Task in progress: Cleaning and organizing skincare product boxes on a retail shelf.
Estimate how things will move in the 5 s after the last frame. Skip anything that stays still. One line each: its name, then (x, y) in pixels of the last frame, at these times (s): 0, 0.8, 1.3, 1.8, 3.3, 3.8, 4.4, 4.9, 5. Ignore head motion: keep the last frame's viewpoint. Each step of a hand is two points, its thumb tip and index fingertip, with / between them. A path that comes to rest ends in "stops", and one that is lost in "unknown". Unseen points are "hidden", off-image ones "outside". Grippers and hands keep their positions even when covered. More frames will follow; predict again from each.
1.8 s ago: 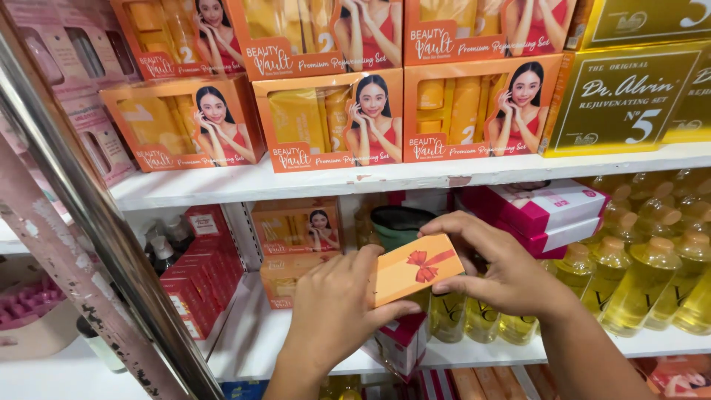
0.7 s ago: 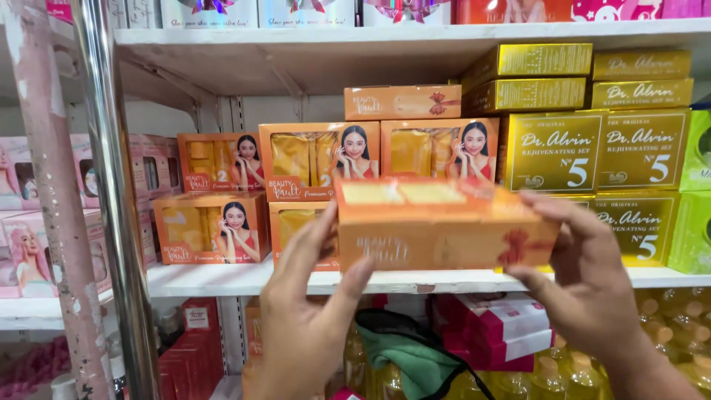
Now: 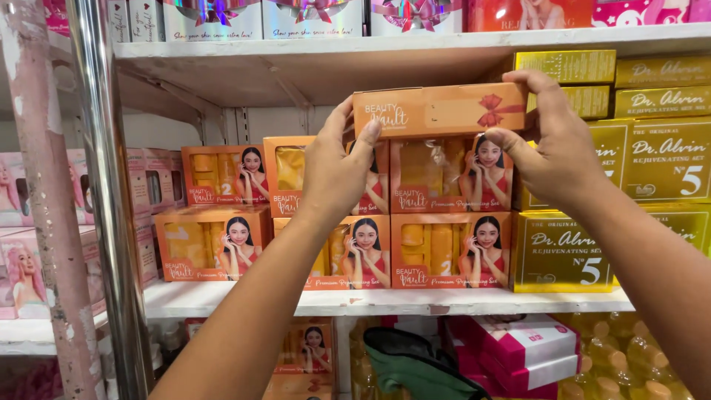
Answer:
orange Beauty Vault box: (440, 110) (407, 79) (359, 91) (209, 122) (209, 135) (235, 136) (254, 142) (273, 139) (275, 139)
left hand: (376, 123)/(359, 94) (366, 85)/(346, 58) (327, 86)/(315, 57) (229, 114)/(223, 88) (272, 122)/(264, 117) (265, 127)/(267, 133) (299, 152)/(291, 140) (313, 147)/(303, 147) (314, 145)/(305, 149)
right hand: (489, 132)/(511, 77) (483, 98)/(506, 45) (451, 109)/(472, 52) (346, 127)/(362, 78) (352, 144)/(348, 104) (343, 159)/(333, 118) (324, 177)/(329, 135) (322, 170)/(335, 131) (325, 170)/(336, 132)

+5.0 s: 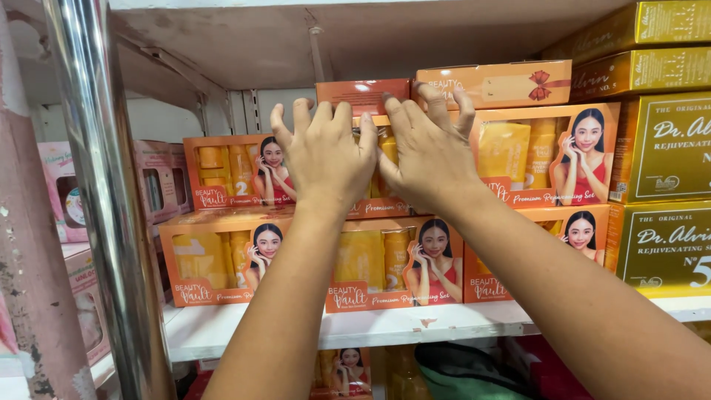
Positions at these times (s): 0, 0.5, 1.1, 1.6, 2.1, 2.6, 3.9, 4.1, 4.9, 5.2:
orange Beauty Vault box: (362, 96) (361, 94) (370, 91) (345, 104) stops
left hand: (365, 115)/(348, 122) (368, 113)/(356, 117) (382, 95)/(364, 117) (388, 100)/(365, 75) (406, 137)/(381, 92) (397, 191)/(364, 137) (369, 282)/(313, 225) (368, 281)/(310, 225) (220, 260)/(205, 223) (173, 255)/(187, 225)
right hand: (377, 149)/(391, 97) (391, 131)/(388, 92) (393, 116)/(396, 116) (413, 138)/(416, 87) (444, 166)/(456, 109) (431, 210)/(449, 147) (381, 307)/(411, 231) (379, 308)/(406, 231) (318, 335)/(298, 280) (247, 296)/(263, 226)

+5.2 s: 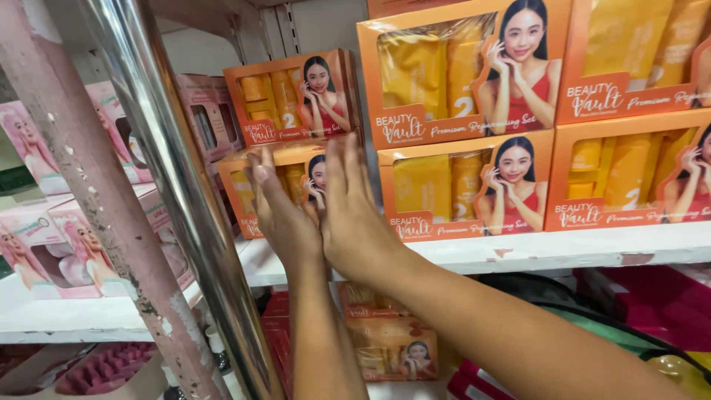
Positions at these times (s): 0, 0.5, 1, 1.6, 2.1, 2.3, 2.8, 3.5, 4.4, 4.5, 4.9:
pair of orange Beauty Vault boxes: (283, 187) (271, 186) (279, 183) (286, 182) (304, 199) (336, 212) (447, 251) outside (416, 399) (384, 385) (356, 375)
left hand: (260, 171)/(264, 147) (306, 170)/(273, 156) (292, 175)/(260, 161) (276, 193)/(243, 173) (290, 229)/(252, 196) (317, 251)/(277, 208) (441, 320)/(363, 265) outside outside outside/(355, 399) (378, 396)/(339, 385)
right hand: (322, 208)/(332, 144) (308, 141)/(338, 140) (308, 168)/(350, 142) (287, 208)/(358, 130) (321, 252)/(386, 135) (352, 279)/(426, 142) (469, 350)/(474, 204) outside/(593, 327) (449, 374)/(435, 356) (422, 363)/(412, 350) (393, 347)/(385, 336)

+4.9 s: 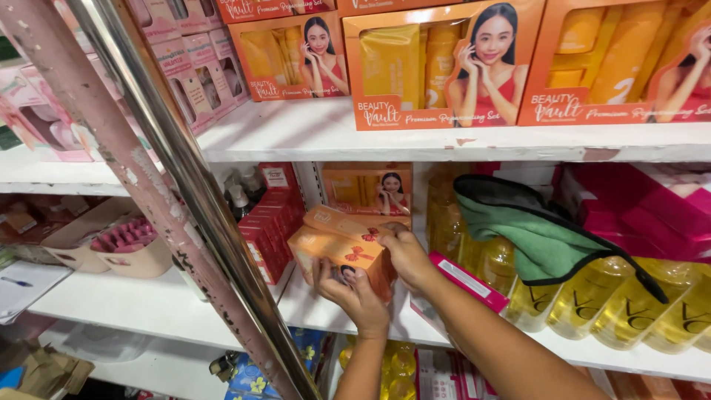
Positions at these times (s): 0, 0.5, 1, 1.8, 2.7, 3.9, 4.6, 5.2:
pair of orange Beauty Vault boxes: (342, 253) (346, 260) (337, 259) (361, 239) stops
orange Beauty Vault box: (276, 9) (276, 9) (276, 9) (276, 9) outside outside (267, 59) (273, 68)
left hand: (359, 270)/(327, 259) (369, 275)/(347, 273) (368, 250)/(365, 227) outside (279, 21)/(284, 25) (210, 21)/(240, 9) (256, 19)/(274, 28) (267, 29)/(271, 22)
right hand: (381, 236)/(376, 227) (383, 236)/(377, 224) (382, 254)/(376, 231) outside outside outside (288, 46)/outside outside/(328, 9)

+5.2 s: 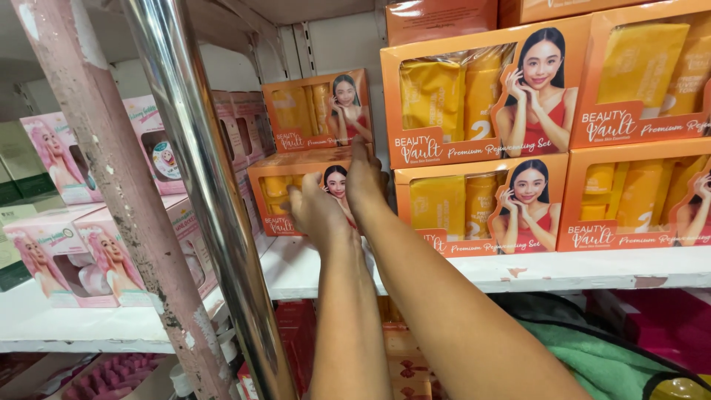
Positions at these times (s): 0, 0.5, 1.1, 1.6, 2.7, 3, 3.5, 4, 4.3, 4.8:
orange Beauty Vault box: (308, 200) (298, 198) (315, 193) (306, 196) (502, 378) outside (418, 381) (383, 333) stops
orange Beauty Vault box: (311, 157) (324, 170) (346, 165) (337, 164) (520, 303) (544, 364) (425, 338) (384, 296) (390, 297) (391, 290)
left hand: (313, 175)/(314, 166) (281, 198)/(304, 186) (299, 205)/(282, 170) (271, 209)/(297, 174) outside/(420, 397) outside outside/(368, 379) (394, 334)/(349, 322) (419, 338)/(360, 324) (417, 343)/(362, 326)
right hand: (358, 136)/(355, 148) (304, 187)/(350, 124) (316, 221)/(352, 148) (296, 232)/(333, 155) outside/(630, 333) outside/(628, 381) outside/(464, 343) (416, 338)/(424, 287) (420, 334)/(442, 285) (432, 343)/(448, 299)

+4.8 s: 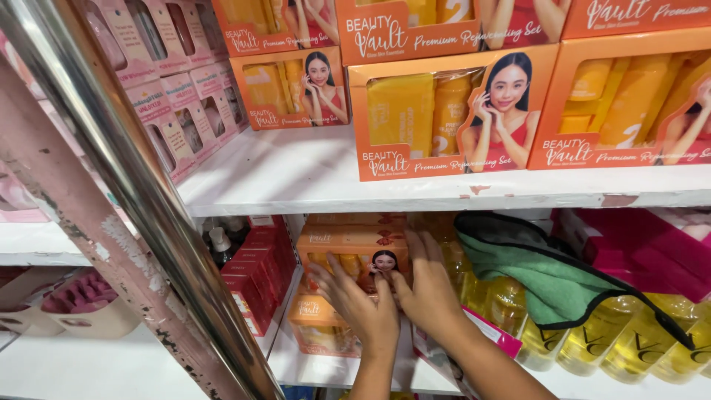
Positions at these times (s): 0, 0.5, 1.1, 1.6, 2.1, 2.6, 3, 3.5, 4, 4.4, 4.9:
orange Beauty Vault box: (351, 261) (332, 266) stops
orange Beauty Vault box: (355, 221) (337, 224) (289, 231) stops
orange Beauty Vault box: (276, 26) (276, 26) (276, 26) outside (218, 13) (218, 56) (253, 101) (233, 101) (208, 101) (179, 99) (202, 125)
orange Beauty Vault box: (290, 89) (290, 89) (290, 89) (290, 89) (290, 89) (290, 89) (290, 89) (290, 89) (253, 67) (239, 78) (266, 108)
left hand: (379, 272)/(324, 256) (343, 259)/(310, 227) (232, 38)/(259, 32) (200, 84)/(201, 59) (210, 90)/(184, 82) (214, 92)/(189, 86) (221, 94)/(204, 91) (222, 94)/(217, 85) (231, 96)/(240, 108) (198, 107)/(208, 96) (202, 109)/(181, 94)
right hand: (393, 272)/(412, 230) (382, 273)/(375, 238) (235, 33)/outside (268, 20)/outside (250, 14)/outside (248, 27)/outside (283, 56)/(325, 47) (280, 44)/(324, 67) (246, 71)/(313, 45) (212, 66)/(250, 62) (275, 133)/(266, 75)

